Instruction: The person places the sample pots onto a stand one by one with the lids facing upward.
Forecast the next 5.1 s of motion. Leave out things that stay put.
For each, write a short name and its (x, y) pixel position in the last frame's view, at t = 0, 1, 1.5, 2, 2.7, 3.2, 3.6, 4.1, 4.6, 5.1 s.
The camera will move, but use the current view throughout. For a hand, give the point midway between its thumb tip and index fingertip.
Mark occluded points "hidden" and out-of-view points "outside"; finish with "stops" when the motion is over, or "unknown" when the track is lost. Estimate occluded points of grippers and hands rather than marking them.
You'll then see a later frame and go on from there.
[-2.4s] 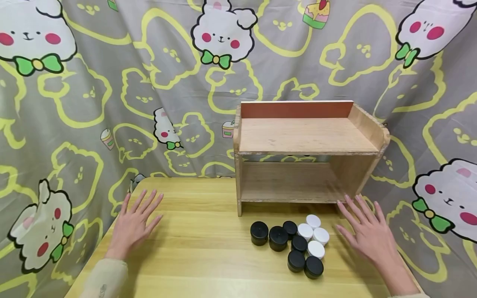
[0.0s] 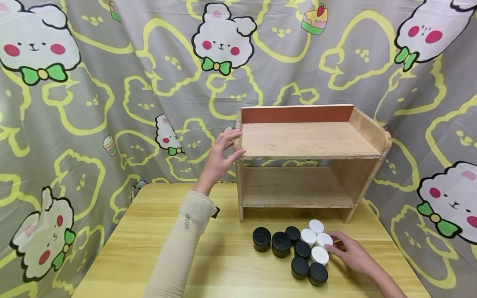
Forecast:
white sample pot: (324, 241) (327, 239) (330, 234) (332, 230) (330, 216) (330, 205) (323, 189) (309, 160) (289, 140) (275, 129)
right hand: (326, 244) (329, 240) (333, 235) (336, 230) (335, 216) (334, 205) (327, 189) (312, 158) (291, 136) (276, 123)

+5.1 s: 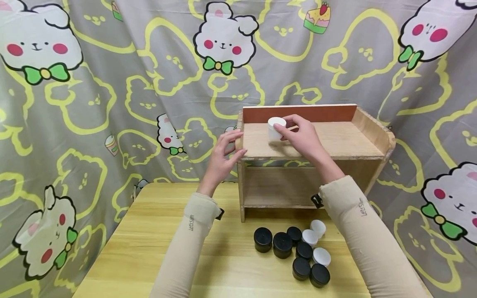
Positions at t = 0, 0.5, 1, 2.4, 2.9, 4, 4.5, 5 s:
white sample pot: (277, 128) (264, 121) (259, 116) (258, 122) stops
right hand: (278, 123) (266, 115) (261, 110) (259, 116) (260, 117) (260, 116) (263, 111) (275, 145)

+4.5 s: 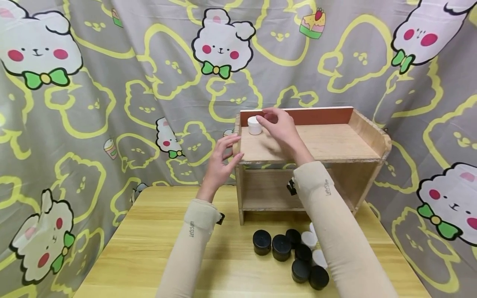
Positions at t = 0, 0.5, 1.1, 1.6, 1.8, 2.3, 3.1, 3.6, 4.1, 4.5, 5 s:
white sample pot: (318, 258) (318, 258) (318, 258) (318, 258) (318, 258) (319, 258) (319, 257) (319, 256) (322, 251) (323, 247) (321, 245)
right hand: (260, 114) (273, 147) (304, 202) (320, 233) (323, 241) (325, 254) (323, 259) (323, 257) (326, 252) (327, 248) (326, 245)

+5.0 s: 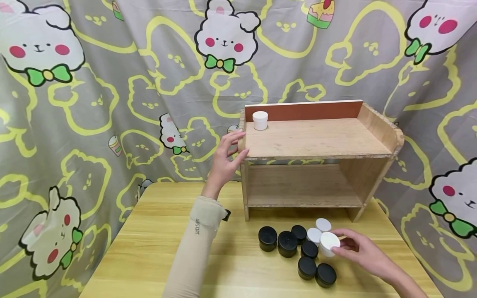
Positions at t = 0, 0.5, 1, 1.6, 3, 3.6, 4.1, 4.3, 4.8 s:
white sample pot: (329, 244) (320, 231) (315, 210) (309, 180) (275, 130) (264, 125) (261, 127) stops
right hand: (334, 244) (324, 230) (318, 209) (312, 179) (275, 125) (265, 119) (262, 121) stops

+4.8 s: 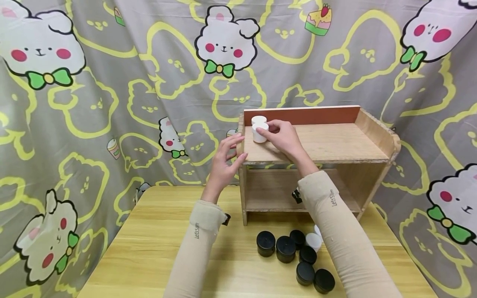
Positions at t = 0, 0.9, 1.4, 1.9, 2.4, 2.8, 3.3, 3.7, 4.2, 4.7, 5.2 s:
right hand: (261, 128) (260, 129) (260, 129) (261, 129) (261, 129) (274, 127) (288, 157) (302, 194) (317, 220) (324, 228) (322, 229)

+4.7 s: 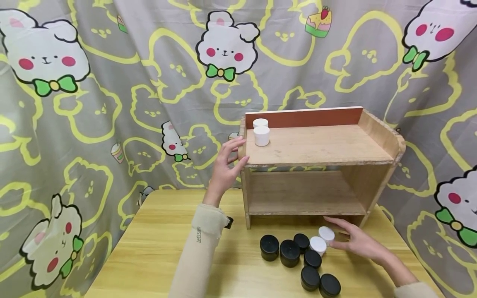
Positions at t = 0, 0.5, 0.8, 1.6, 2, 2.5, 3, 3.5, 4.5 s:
white sample pot: (326, 235) (326, 235) (327, 237) (332, 237) (333, 235) (325, 229) (316, 225) (311, 219) (305, 190)
right hand: (328, 231) (326, 233) (325, 236) (330, 234) (333, 231) (327, 225) (320, 219) (317, 211) (315, 183)

